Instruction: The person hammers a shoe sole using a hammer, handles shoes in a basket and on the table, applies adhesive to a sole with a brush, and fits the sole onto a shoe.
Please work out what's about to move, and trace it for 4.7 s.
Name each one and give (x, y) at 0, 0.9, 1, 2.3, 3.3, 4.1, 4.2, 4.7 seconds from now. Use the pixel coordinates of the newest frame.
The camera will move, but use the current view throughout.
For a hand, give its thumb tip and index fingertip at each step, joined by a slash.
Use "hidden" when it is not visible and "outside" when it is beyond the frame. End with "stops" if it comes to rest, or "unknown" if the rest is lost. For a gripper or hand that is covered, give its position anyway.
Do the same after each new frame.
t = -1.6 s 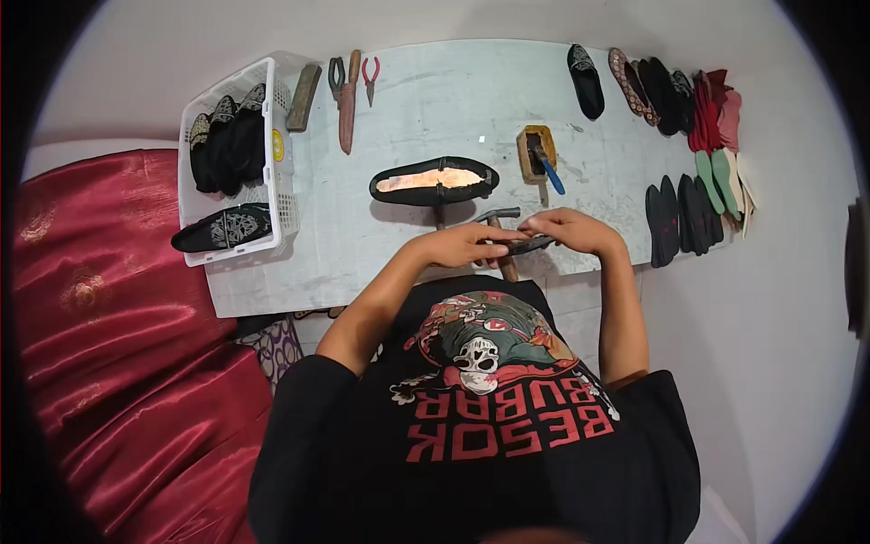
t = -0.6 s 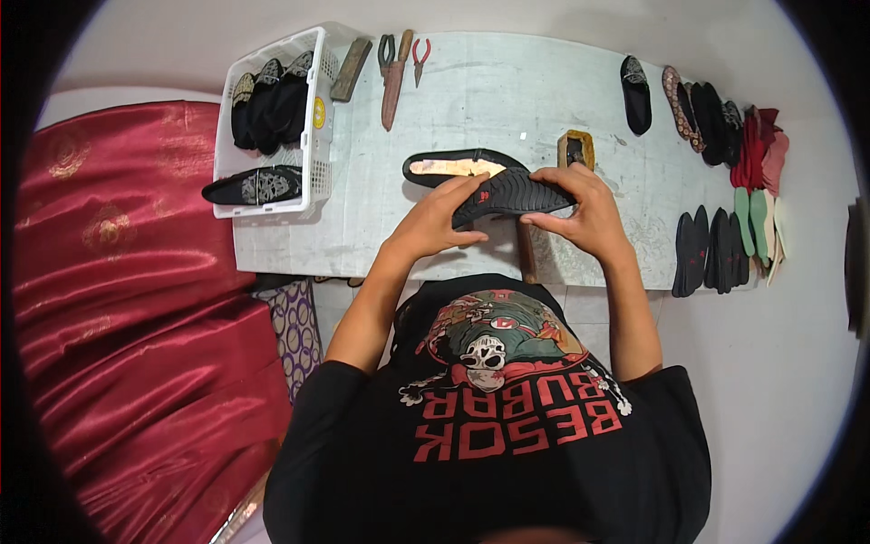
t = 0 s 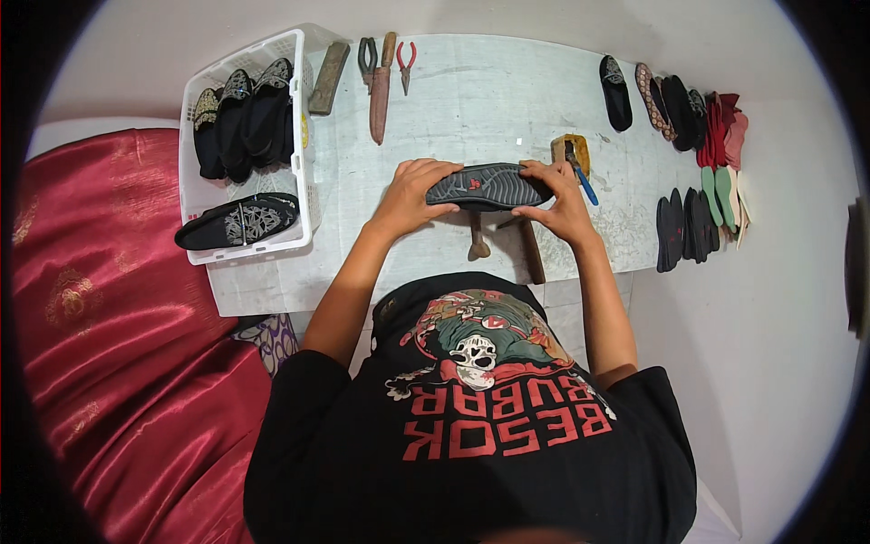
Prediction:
hammer with wooden handle: (529, 245) (529, 245) (529, 245) (529, 239) (566, 236) (562, 193) (566, 190) (575, 223)
left hand: (456, 211)/(459, 168) (436, 208)/(433, 170) (436, 208)/(432, 171) (508, 207)/(519, 184) (520, 208)/(526, 169) stops
right hand: (517, 214)/(525, 173) (526, 213)/(533, 171) (527, 212)/(534, 169) (531, 253)/(551, 230) (553, 249)/(554, 240) (543, 190)/(554, 201) (546, 189)/(557, 200) (560, 228)/(562, 223)

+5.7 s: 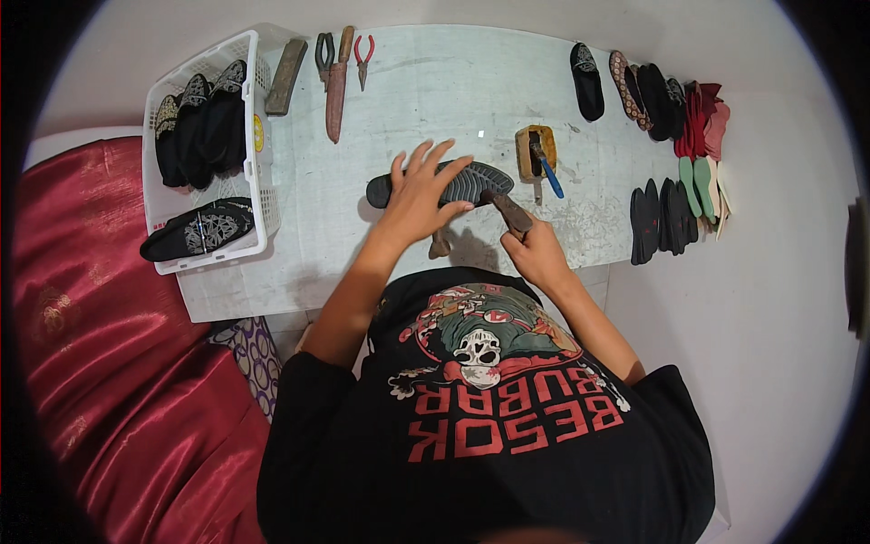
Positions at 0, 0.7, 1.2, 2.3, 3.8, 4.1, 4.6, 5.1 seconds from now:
hammer with wooden handle: (517, 222) (526, 216) (527, 193) (496, 165) (537, 188) (537, 204) (538, 201) (521, 214)
left hand: (466, 205)/(474, 163) (468, 210)/(462, 176) (470, 213)/(461, 183) (470, 215)/(459, 192) (469, 212)/(466, 189) stops
right hand: (508, 235)/(510, 225) (518, 231)/(521, 227) (521, 208)/(526, 205) (495, 186)/(503, 181) (529, 204)/(536, 204) (531, 220)/(546, 223) (535, 219)/(548, 223) (518, 233)/(520, 224)

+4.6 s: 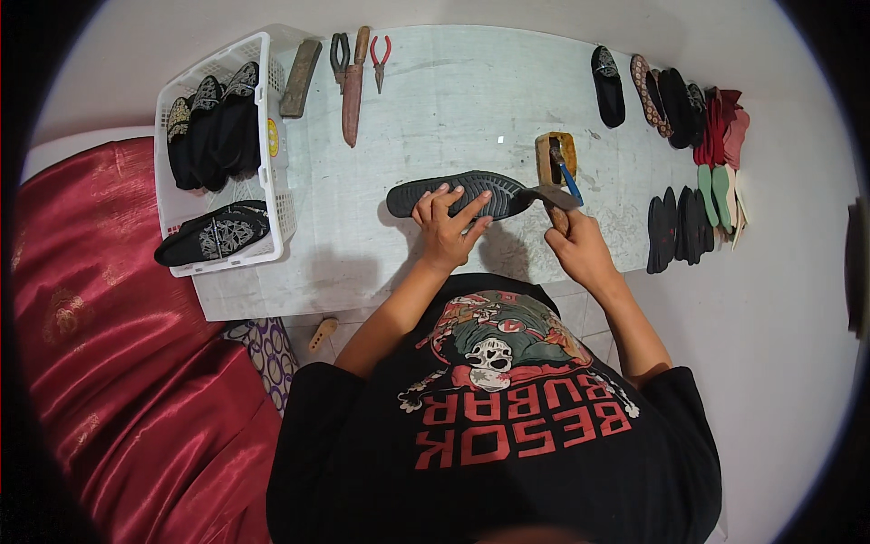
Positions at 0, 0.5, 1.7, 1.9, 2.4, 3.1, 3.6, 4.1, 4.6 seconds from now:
hammer with wooden handle: (557, 214) (540, 226) (528, 240) (521, 241) (525, 236) (524, 236) (504, 227) (506, 225) (481, 226)
left hand: (489, 221)/(486, 197) (477, 220)/(485, 196) (468, 219)/(474, 200) (468, 217)/(473, 199) (468, 218)/(473, 198) (421, 216)/(415, 181) (414, 223)/(414, 182) (415, 223)/(404, 184) (410, 225)/(402, 188)
right hand: (554, 232)/(566, 236) (536, 245)/(539, 235) (520, 255)/(530, 243) (517, 257)/(524, 245) (519, 254)/(526, 247) (521, 253)/(526, 247) (504, 244)/(516, 240) (505, 245)/(517, 242) (483, 245)/(492, 231)

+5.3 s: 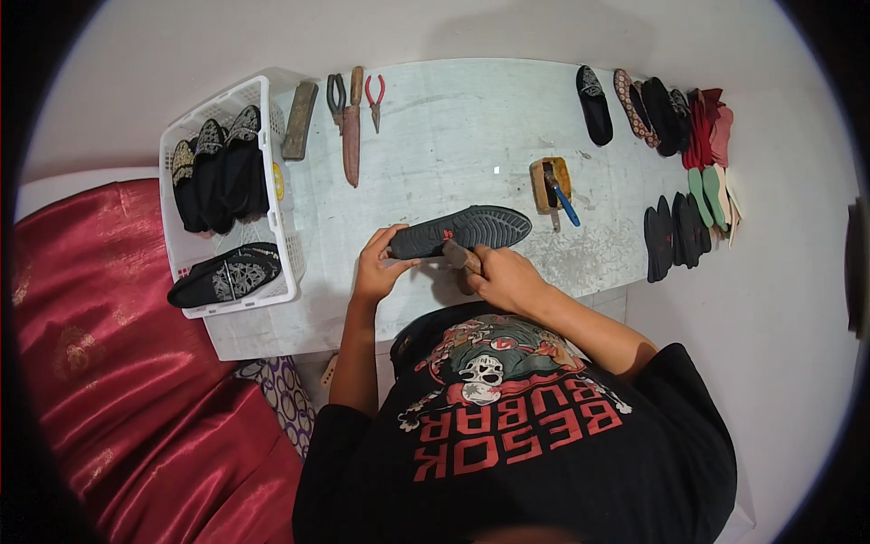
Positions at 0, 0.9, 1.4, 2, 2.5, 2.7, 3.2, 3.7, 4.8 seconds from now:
hammer with wooden handle: (468, 261) (429, 269) (471, 262) (547, 251) (544, 247) (542, 242) (549, 263) (502, 272) (510, 278)
left hand: (418, 263)/(408, 228) (412, 262)/(407, 231) (415, 269)/(408, 233) (493, 259)/(492, 205) (493, 257)/(491, 206) (492, 255)/(492, 206) (461, 255)/(464, 201) (425, 263)/(434, 213) (408, 259)/(407, 226)
right hand: (474, 278)/(483, 264) (438, 286)/(445, 273) (474, 282)/(482, 268) (534, 266)/(538, 257) (535, 263)/(538, 256) (530, 261)/(534, 257) (541, 270)/(550, 265) (499, 281)/(510, 271) (514, 219)/(510, 203)

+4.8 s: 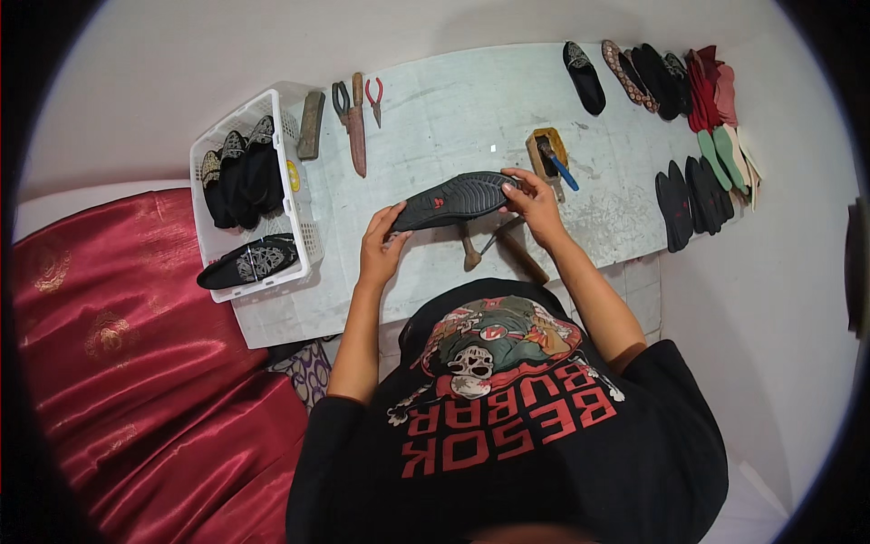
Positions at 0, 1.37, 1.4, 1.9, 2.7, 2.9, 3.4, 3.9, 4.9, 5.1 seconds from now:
black rubber sole with red logo: (454, 200) (521, 161) (514, 164) hidden hidden hidden hidden hidden hidden hidden
black loafer with silver embroidery: (455, 212) (533, 183) (525, 184) (306, 193) (196, 185) (202, 185) (212, 192) (211, 199) (202, 206) hidden
left hand: (411, 233)/(405, 202) (460, 203)/(442, 167) (453, 206)/(435, 172) (266, 195)/(283, 207) (177, 194)/(197, 195) (195, 201)/(208, 203) (222, 211)/(212, 212) (225, 218)/(211, 218) (382, 234)/(391, 222) (478, 242)/(488, 232)
right hand: (506, 186)/(502, 172) (587, 183)/(589, 154) (580, 179)/(582, 151) (373, 147)/(389, 159) (225, 137)/(238, 141) (217, 130)/(228, 132) (211, 162)/(222, 148) (194, 161)/(211, 150) (518, 205)/(510, 207) (584, 217)/(578, 217)

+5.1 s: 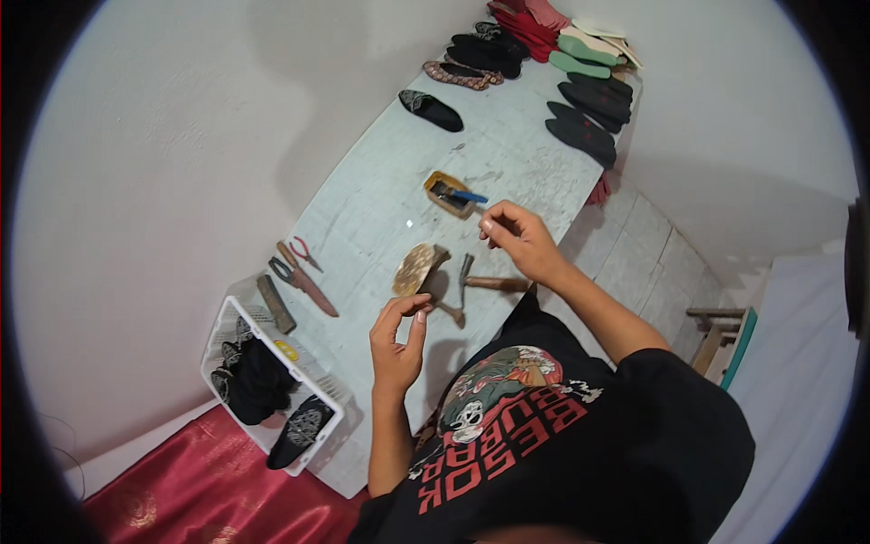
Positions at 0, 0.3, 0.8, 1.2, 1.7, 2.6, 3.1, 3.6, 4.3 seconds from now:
plain black loafer: (477, 58) (477, 58) (477, 58) (477, 58) (477, 58) (477, 58) (468, 72) (474, 69) (474, 77)
left hand: (420, 311)/(423, 298) (493, 252)/(493, 240) (522, 197)/(520, 193) (533, 202)/(532, 196) (522, 191)/(520, 188) (508, 142)/(507, 138) (489, 131)/(484, 121) (470, 124)/(450, 108) (474, 136)/(468, 125)
right hand: (484, 227)/(482, 229) (514, 219)/(511, 213) (552, 211)/(548, 203) (512, 154)/(506, 137) (477, 107)/(471, 91) (471, 101)/(462, 87) (496, 93)/(489, 87) (504, 67)/(500, 55) (509, 67)/(514, 56)

